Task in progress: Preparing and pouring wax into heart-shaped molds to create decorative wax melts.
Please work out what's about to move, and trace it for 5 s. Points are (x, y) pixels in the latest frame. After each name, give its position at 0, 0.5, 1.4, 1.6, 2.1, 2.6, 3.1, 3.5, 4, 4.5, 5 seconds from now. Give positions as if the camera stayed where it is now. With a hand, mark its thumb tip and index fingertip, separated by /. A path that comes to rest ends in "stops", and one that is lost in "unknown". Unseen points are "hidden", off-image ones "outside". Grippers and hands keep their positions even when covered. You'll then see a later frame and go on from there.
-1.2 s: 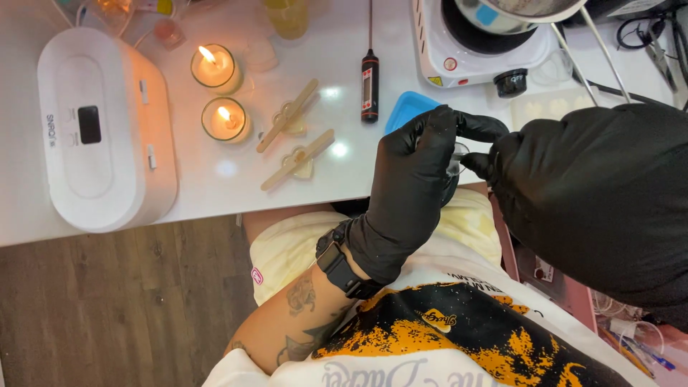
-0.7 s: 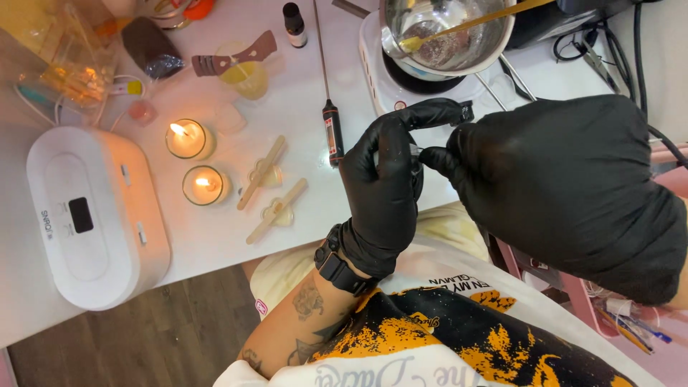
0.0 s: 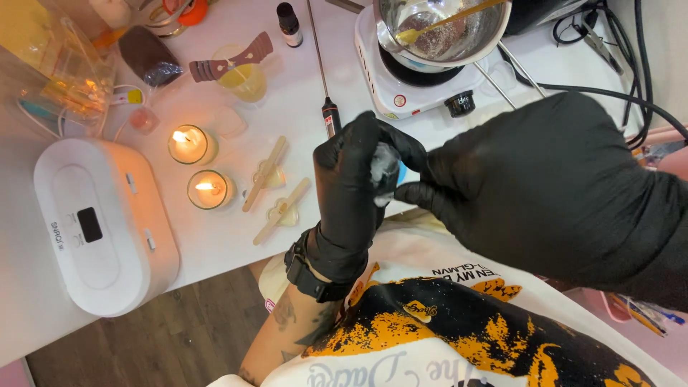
clear heart-shaped mold: (384, 172) (390, 160) (397, 171) (393, 166) (383, 156) (374, 155) (372, 170) (386, 169) (385, 181) (388, 180) (397, 138)
small metal spatula: (386, 196) (500, 58) outside (430, 160) (418, 160) (405, 156) (399, 165) (402, 165) (401, 178) (405, 184) (465, 80)
left hand: (386, 132)/(410, 158) (376, 115)/(424, 158) (388, 126)/(423, 167) (369, 126)/(418, 157) (356, 127)/(404, 122) (328, 129)/(390, 131) (340, 132)/(392, 133) (402, 159)/(400, 121) (408, 170)/(395, 121) (387, 144)/(423, 127) (387, 101)/(448, 89)
right hand: (421, 206)/(461, 198) (521, 72)/(529, 71) outside (477, 156)/(457, 127) (476, 202)/(463, 171) (466, 186)/(471, 158) (457, 182)/(446, 156) (452, 188)/(435, 166) (436, 182)/(445, 172) (426, 191)/(442, 192) (487, 87)/(483, 79)

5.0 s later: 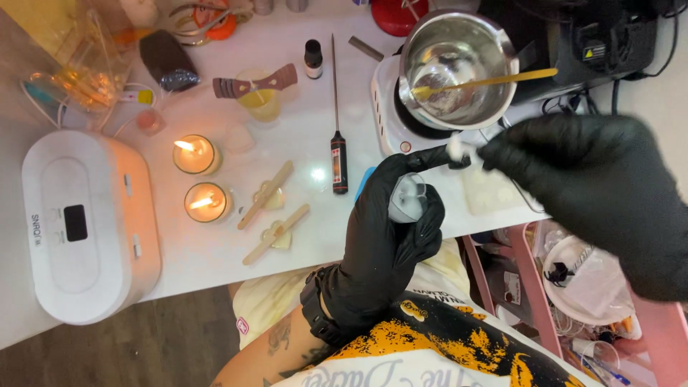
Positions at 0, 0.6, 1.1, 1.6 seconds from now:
clear heart-shaped mold: (407, 198) (394, 200) (380, 197) (367, 206)
small metal spatula: (473, 151) (522, 36) (407, 189) (379, 200)
left hand: (403, 164)/(459, 159) (381, 165)/(420, 177) (371, 167)/(404, 156) (337, 204)/(370, 148)
right hand: (493, 162)/(489, 151) (484, 47)/(496, 23) (459, 237)/(429, 183) (434, 253)/(429, 201)

